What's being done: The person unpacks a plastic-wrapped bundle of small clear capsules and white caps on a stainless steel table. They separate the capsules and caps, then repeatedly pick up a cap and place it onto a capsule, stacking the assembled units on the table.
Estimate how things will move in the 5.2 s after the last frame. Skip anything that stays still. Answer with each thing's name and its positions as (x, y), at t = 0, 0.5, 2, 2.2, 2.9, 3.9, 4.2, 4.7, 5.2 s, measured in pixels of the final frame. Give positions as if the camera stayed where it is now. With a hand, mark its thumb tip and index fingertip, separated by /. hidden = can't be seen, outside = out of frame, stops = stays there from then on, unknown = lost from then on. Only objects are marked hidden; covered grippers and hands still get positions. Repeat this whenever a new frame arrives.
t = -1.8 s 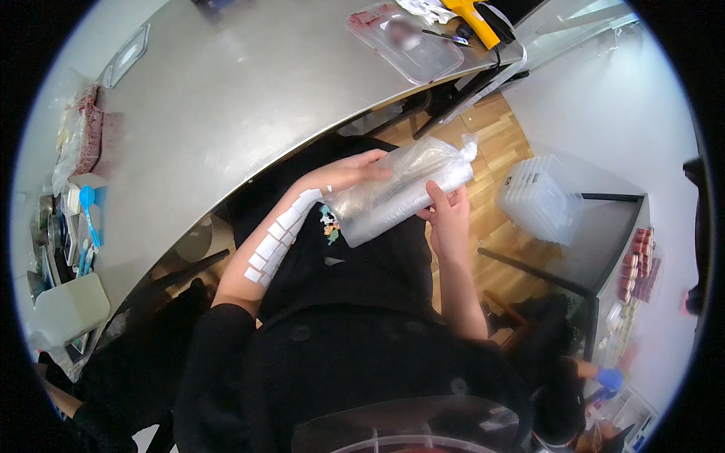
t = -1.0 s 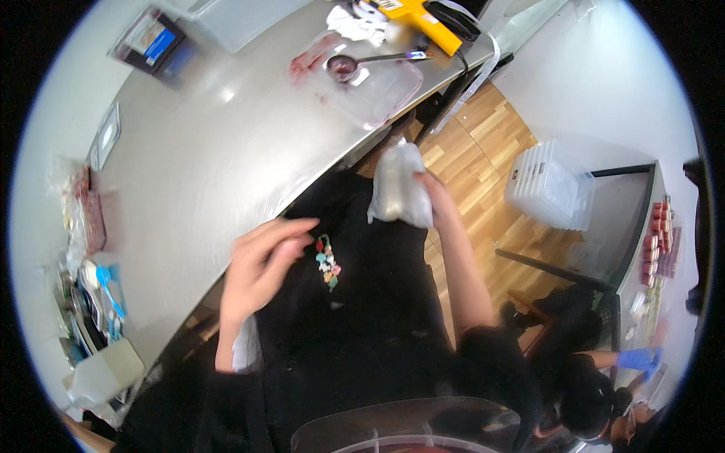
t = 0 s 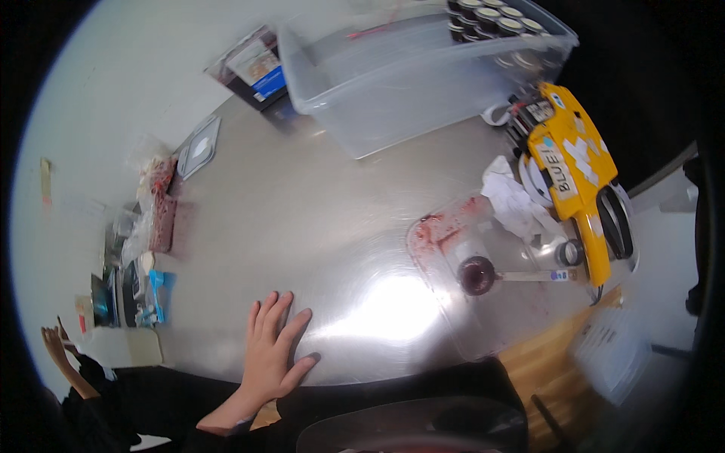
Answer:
clear plastic bag: hidden hidden (504, 314) (545, 353) (444, 451) (285, 315) (187, 281) (171, 279) (197, 273)
stack of clear capsule cups: hidden hidden (496, 322) (530, 366) (455, 438) (273, 293) (187, 271) (190, 264) (193, 258)
stack of cream-white caps: hidden hidden (508, 307) (551, 344) outside (294, 334) (191, 295) (189, 285) (187, 277)
left hand: (317, 355)/(306, 313) (325, 352)/(318, 308) (323, 330)/(316, 293) (334, 376)/(345, 361) (387, 440)/outside (239, 318)/(213, 252) (172, 288)/(167, 273) (175, 288)/(169, 274) (231, 304)/(236, 293)
right hand: (472, 297)/(479, 298) (472, 293)/(478, 295) (546, 331)/(538, 328) (583, 382)/(578, 382) outside/(556, 410) (388, 338)/(394, 283) (204, 265)/(199, 246) (194, 267)/(183, 255) (248, 294)/(246, 279)

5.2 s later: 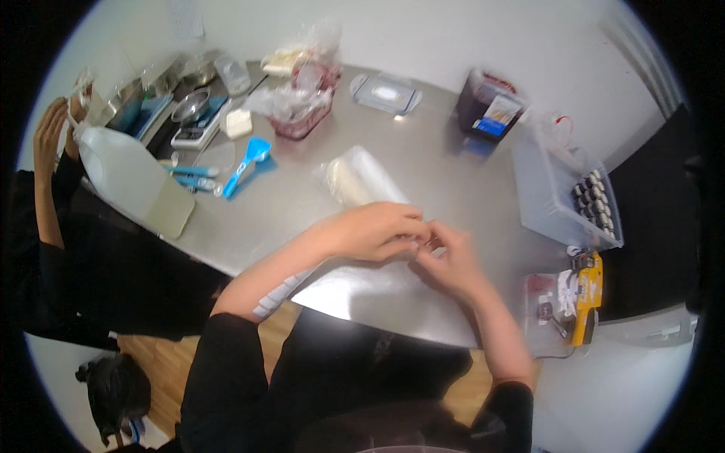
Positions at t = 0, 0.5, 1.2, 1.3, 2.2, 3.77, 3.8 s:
clear plastic bag: (368, 195) (373, 201) (380, 193) (378, 193) (384, 174) (392, 191) (392, 191)
stack of clear capsule cups: (379, 181) (385, 193) (393, 187) (390, 187) (391, 164) (400, 183) (401, 182)
stack of cream-white caps: (349, 188) (355, 199) (362, 191) (360, 191) (377, 180) (382, 200) (383, 200)
left hand: (412, 249)/(419, 243) (405, 263)/(416, 262) (412, 250)/(420, 246) (413, 248)/(417, 244) (432, 207)/(433, 193) (449, 237)/(436, 232) (448, 236)/(434, 231)
right hand: (417, 249)/(418, 236) (417, 262)/(422, 252) (426, 248)/(430, 246) (426, 242)/(428, 242) (466, 221)/(466, 220) (444, 241)/(452, 231) (445, 242)/(452, 232)

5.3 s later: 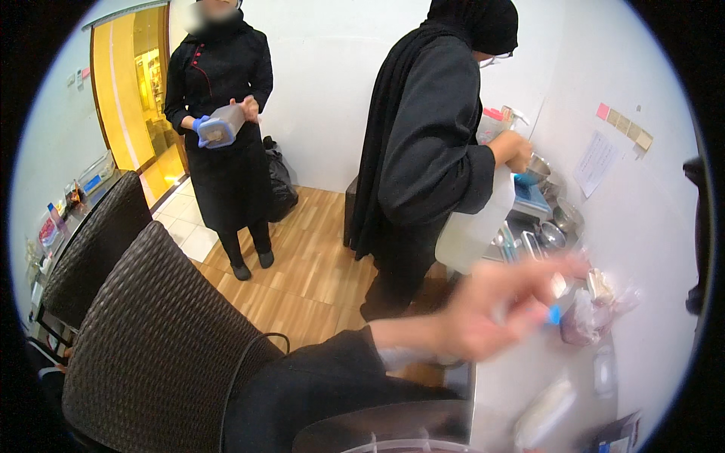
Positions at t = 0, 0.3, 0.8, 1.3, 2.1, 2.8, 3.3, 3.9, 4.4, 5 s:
clear plastic bag: (544, 416) (552, 408) (554, 409) (551, 405) (520, 439) outside (557, 450) (598, 428) (589, 420) (562, 433)
stack of clear capsule cups: (552, 421) (558, 412) (562, 409) (560, 406) (533, 439) hidden hidden (607, 432) (599, 426) (563, 445)
stack of cream-white caps: (539, 411) (545, 404) (549, 401) (544, 400) (521, 425) (544, 434) (566, 441) (596, 415) (599, 403) (586, 425)
left hand: (538, 320)/(555, 296) (520, 451)/(529, 448) (536, 449)/(536, 443) outside/(534, 449) (559, 383)/(558, 383) outside/(614, 449) (617, 431)/(619, 425) (577, 388)/(566, 418) (576, 423)/(583, 404) (580, 434)/(580, 419)
right hand: outside/(523, 451) outside outside outside outside outside/(620, 442) (619, 436)/(614, 432) unknown

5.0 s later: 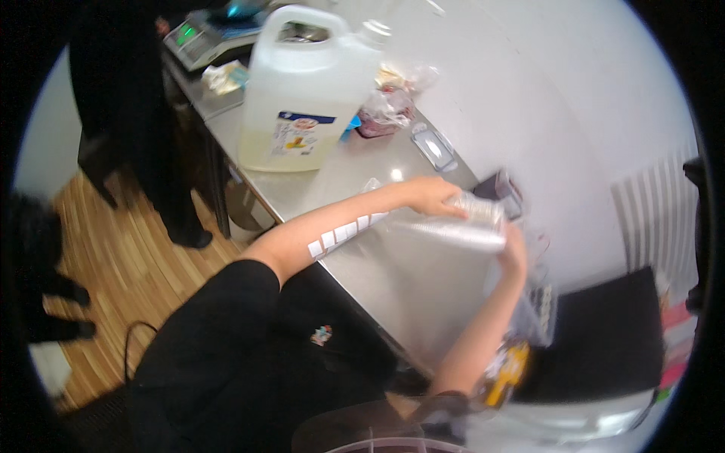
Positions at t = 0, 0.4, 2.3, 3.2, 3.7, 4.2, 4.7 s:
clear plastic bag: (442, 224) (396, 205) hidden (494, 353) (417, 219) (395, 95) (392, 108)
stack of clear capsule cups: (453, 236) (388, 207) (446, 222) (406, 231) stops
stack of cream-white caps: (464, 208) (399, 200) (433, 207) (406, 211) stops
left hand: (465, 219)/(451, 204) (443, 274)/(458, 242) (436, 228)/(431, 214) (450, 346)/(471, 323) (402, 214)/(411, 209) (342, 216)/(350, 189) (338, 222)/(346, 185)
right hand: (496, 220)/(486, 221) (461, 245)/(452, 248) unknown

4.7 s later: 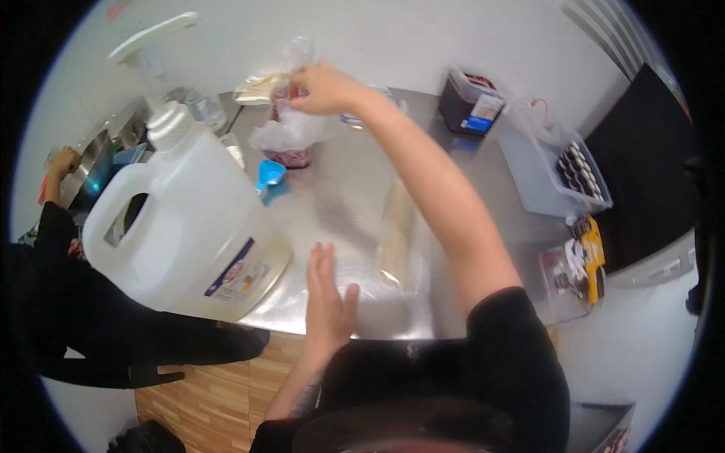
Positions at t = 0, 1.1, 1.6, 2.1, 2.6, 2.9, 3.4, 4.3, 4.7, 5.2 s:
clear plastic bag: (299, 122) (321, 125) stops
small clear capsule cup: hidden (505, 247) (513, 234) (526, 229) stops
small clear capsule cup: hidden hidden hidden (507, 260) (534, 246) stops
small clear capsule cup: hidden hidden hidden hidden hidden (469, 250) (503, 195) stops
small clear capsule cup: hidden hidden hidden hidden hidden hidden hidden (476, 249) (465, 207) (485, 214)
small clear capsule cup: hidden hidden hidden hidden hidden hidden (462, 254) (484, 251) (509, 250) (506, 244)
left hand: (354, 286)/(330, 249) (462, 248)/(462, 220) (448, 247)/(451, 221) (450, 258)/(455, 232) (442, 257)/(449, 231) (443, 261)/(448, 236) (447, 268)/(456, 242) (467, 255)/(465, 252) (456, 213)/(451, 209) (446, 254)/(453, 234)
right hand: (302, 112)/(298, 101) (473, 224)/(466, 222) (493, 223)/(496, 216) (460, 243)/(458, 234) (482, 236)/(487, 220) (467, 258)/(469, 240) (457, 262)/(457, 243) (479, 257)/(484, 238) (502, 258)/(512, 244) (463, 263)/(470, 241)

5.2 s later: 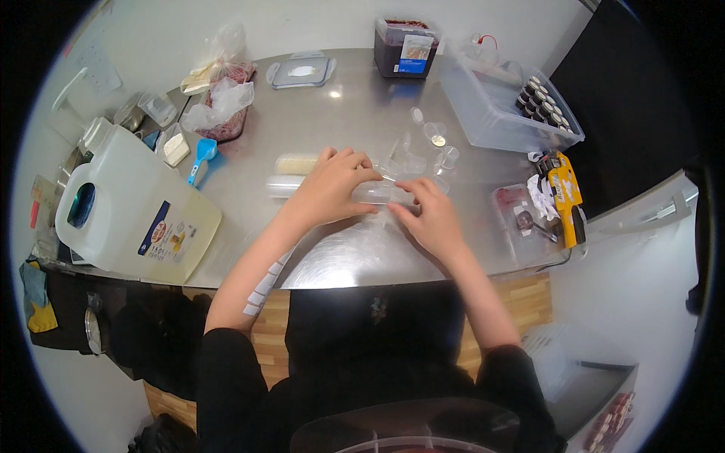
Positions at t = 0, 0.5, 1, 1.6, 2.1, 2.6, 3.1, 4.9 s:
small clear capsule cup: (447, 157) (447, 157) (447, 157) (447, 157) (447, 157) (453, 150) (435, 119) (425, 108)
small clear capsule cup: (439, 185) (439, 185) (439, 185) (442, 181) (444, 179) (446, 175) stops
small clear capsule cup: (397, 195) (405, 184) (419, 166) stops
small clear capsule cup: hidden hidden (387, 199) (402, 174) stops
left hand: (374, 198)/(379, 177) (363, 206)/(367, 181) stops
right hand: (397, 206)/(404, 183) (402, 197)/(406, 176) (382, 208)/(387, 190) (403, 185)/(403, 170) (447, 186)/(450, 173) (472, 167)/(461, 145) (450, 138)/(435, 120) (450, 174)/(453, 159)

